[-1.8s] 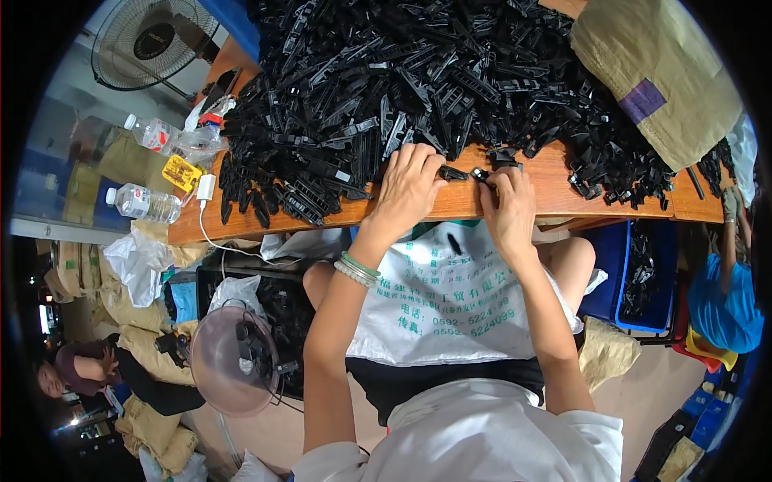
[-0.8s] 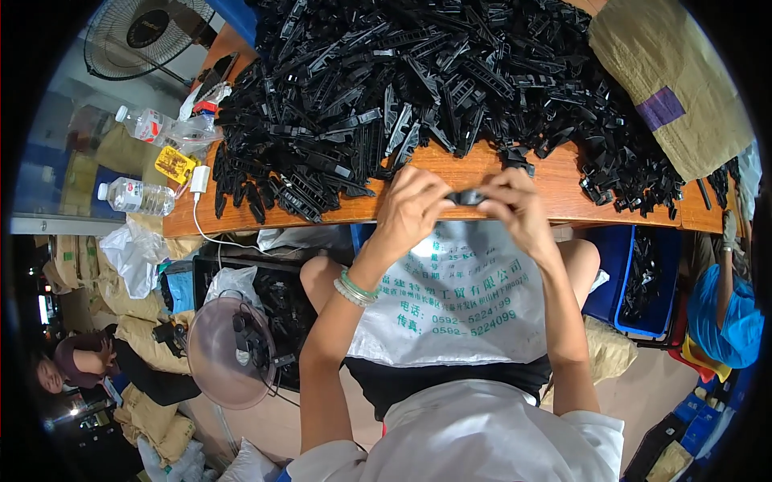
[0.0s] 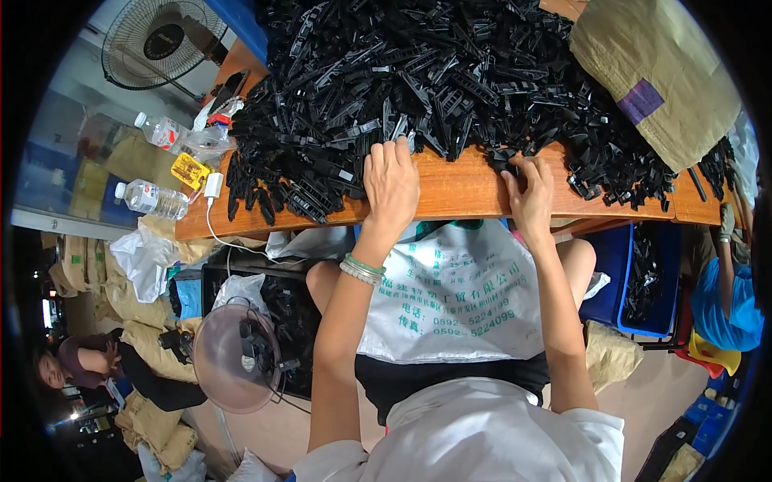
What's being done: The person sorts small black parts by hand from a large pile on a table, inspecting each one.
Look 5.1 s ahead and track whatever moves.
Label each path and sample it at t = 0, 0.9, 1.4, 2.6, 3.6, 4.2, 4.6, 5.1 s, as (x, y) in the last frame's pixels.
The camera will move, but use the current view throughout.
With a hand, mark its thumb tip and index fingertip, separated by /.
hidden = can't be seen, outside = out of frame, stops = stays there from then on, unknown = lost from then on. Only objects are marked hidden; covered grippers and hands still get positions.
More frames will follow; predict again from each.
long black plastic clip: hidden (431, 178) (432, 176) (451, 208) (469, 201) stops
small black plastic cap: (510, 167) (492, 165) (491, 164) (514, 162) (523, 168) (476, 204) stops
left hand: (412, 165)/(403, 141) (447, 184)/(424, 155) (446, 184)/(425, 155) (458, 215)/(447, 202) (459, 209)/(456, 195) stops
right hand: (506, 175)/(513, 161) (490, 172)/(497, 155) (490, 172)/(498, 154) (514, 166)/(519, 154) (526, 180)/(534, 168) (490, 214)/(485, 198) stops

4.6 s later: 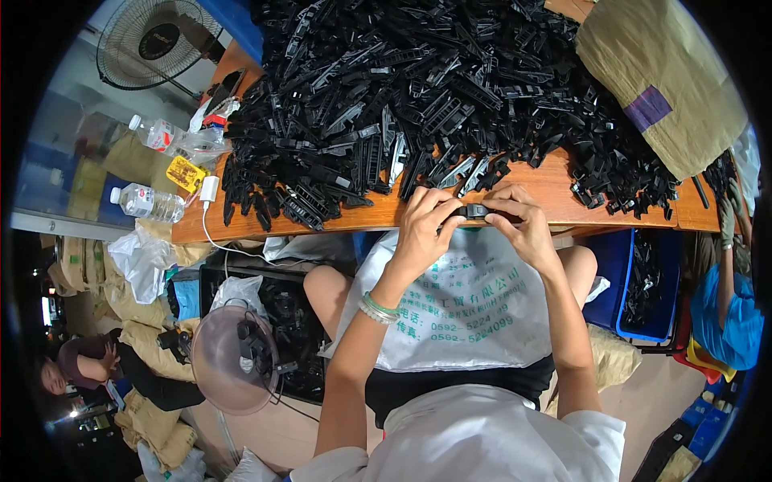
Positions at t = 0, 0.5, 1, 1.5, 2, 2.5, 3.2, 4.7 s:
long black plastic clip: (469, 212) (469, 211) (475, 238) hidden hidden hidden hidden hidden
long black plastic clip: (474, 176) (474, 176) (474, 176) (474, 176) (474, 176) (474, 176) (472, 170) (463, 209)
small black plastic cap: hidden hidden hidden hidden (481, 184) (490, 197) (512, 180) (471, 208)
left hand: (460, 218)/(459, 206) (461, 218)/(459, 205) (472, 229)/(459, 215) (467, 222)/(458, 214) (467, 223)/(459, 215) (469, 217)/(460, 212) (474, 194)/(473, 181) (454, 216)/(451, 205)
right hand: (491, 220)/(486, 204) (490, 219)/(487, 204) (492, 221)/(486, 212) (492, 215)/(487, 209) (487, 173)/(496, 181) (505, 195)/(500, 188) (522, 185)/(510, 172) (483, 217)/(474, 200)

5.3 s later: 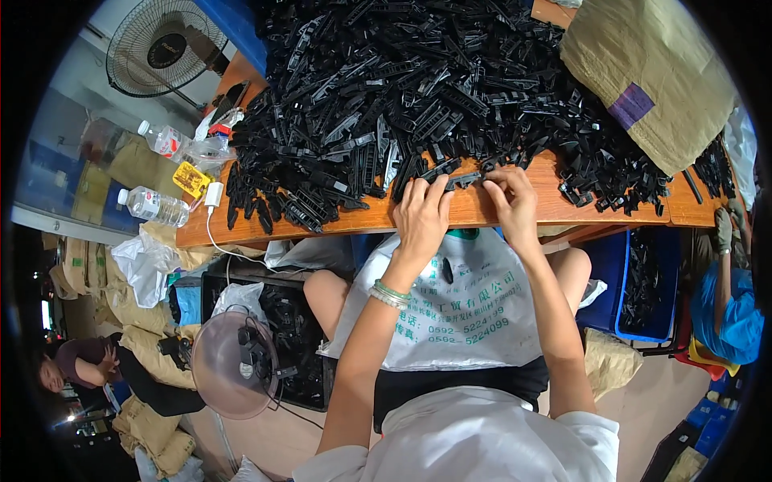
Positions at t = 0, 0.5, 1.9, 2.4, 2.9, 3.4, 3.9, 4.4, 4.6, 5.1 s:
long black plastic clip: (439, 172) (448, 193) (461, 210) hidden hidden hidden hidden hidden hidden hidden
small black plastic cap: (491, 167) (499, 172) (469, 209) hidden hidden hidden hidden hidden hidden hidden
long black plastic clip: (462, 181) (462, 181) (462, 181) (459, 174) (467, 197) (466, 205) (457, 276) hidden hidden hidden
small black plastic cap: hidden hidden hidden (510, 166) (507, 185) (484, 203) hidden hidden hidden hidden
long black plastic clip: hidden hidden (403, 178) (403, 178) (403, 178) (403, 178) (407, 175) (435, 198) (451, 209) (449, 209)
small black plastic cap: hidden hidden hidden hidden (522, 169) (522, 169) (523, 170) (509, 179) (478, 192) (457, 208)
left hand: (450, 195)/(443, 179) (447, 206)/(443, 193) (457, 218)/(451, 206) (456, 197)/(457, 184) (469, 216)/(471, 207) (457, 216)/(451, 205) (417, 185)/(406, 179) (439, 206)/(427, 185) (447, 216)/(442, 203) (451, 219)/(446, 205)
right hand: (486, 185)/(486, 180) (497, 179)/(496, 167) (479, 218)/(473, 206) (506, 170)/(515, 160) (501, 191)/(506, 175) (490, 214)/(487, 197) (522, 186)/(523, 180) (508, 185)/(507, 178) (488, 199)/(481, 187) (469, 217)/(462, 203)

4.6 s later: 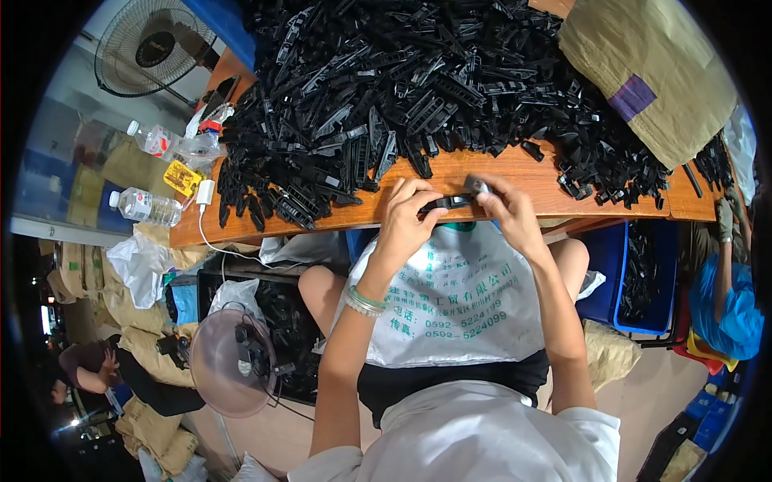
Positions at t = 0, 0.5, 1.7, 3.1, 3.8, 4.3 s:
small black plastic cap: (475, 184) (454, 202) hidden hidden hidden hidden
long black plastic clip: (417, 158) (417, 158) (440, 192) hidden hidden hidden
long black plastic clip: hidden hidden hidden (385, 154) (441, 192) (440, 195)
small black plastic cap: (532, 151) (532, 151) (532, 151) (520, 163) (457, 188) (449, 193)
left hand: (443, 210)/(437, 196) (447, 212)/(442, 198) (429, 199)/(422, 184) (409, 175)/(402, 163) (427, 200)/(424, 187) (437, 206)/(430, 192)
right hand: (485, 191)/(477, 179) (465, 210)/(458, 195) (483, 175)/(481, 164) (520, 166)/(521, 158) (469, 199)/(469, 184) (462, 205)/(457, 190)

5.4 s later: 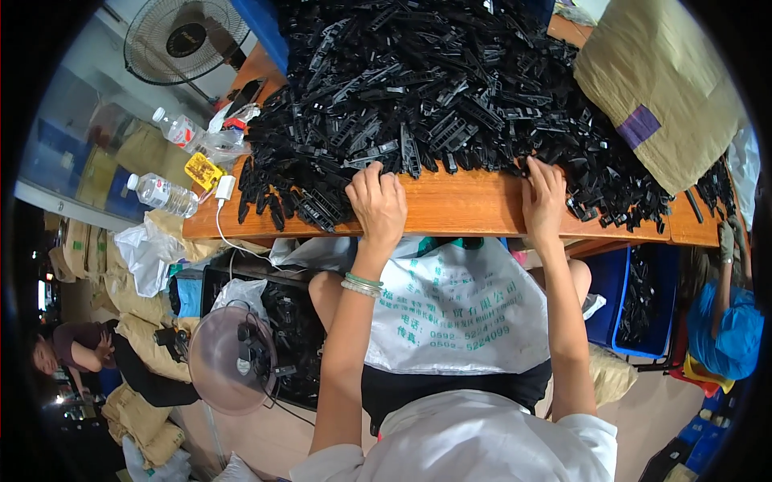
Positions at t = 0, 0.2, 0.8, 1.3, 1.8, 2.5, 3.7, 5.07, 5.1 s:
small black plastic cap: (526, 169) (489, 188) (488, 194) (487, 195) (475, 206) (468, 219) hidden hidden hidden
left hand: (396, 180)/(389, 176) (395, 183)/(389, 181) (450, 209)/(444, 211) (453, 213)/(441, 203) (448, 217)/(445, 206) (464, 226)/(452, 212) (478, 200)/(459, 202) (460, 191)/(442, 204) (460, 191)/(442, 204)
right hand: (526, 181)/(526, 158) (496, 198)/(496, 175) (491, 201)/(494, 184) (488, 206)/(491, 190) (480, 213)/(474, 197) (474, 223)/(468, 211) (516, 161)/(526, 150) (504, 170)/(512, 160) (504, 170)/(512, 160)

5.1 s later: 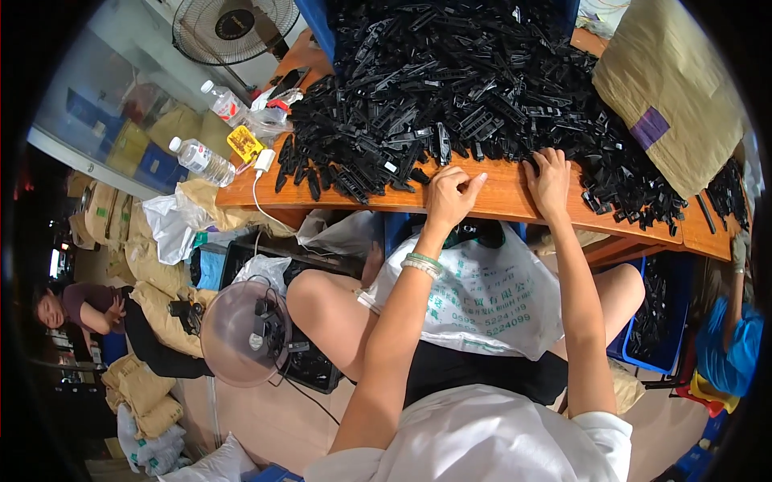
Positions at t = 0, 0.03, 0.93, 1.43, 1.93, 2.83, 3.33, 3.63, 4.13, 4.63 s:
left hand: (485, 176)/(468, 189) (485, 177)/(468, 189) (489, 183)/(472, 191) (492, 192)/(475, 195) (495, 201)/(480, 201) stops
right hand: (526, 164)/(534, 155) (527, 164)/(534, 155) (531, 162)/(537, 155) (534, 165)/(539, 157) (539, 171)/(542, 165) stops

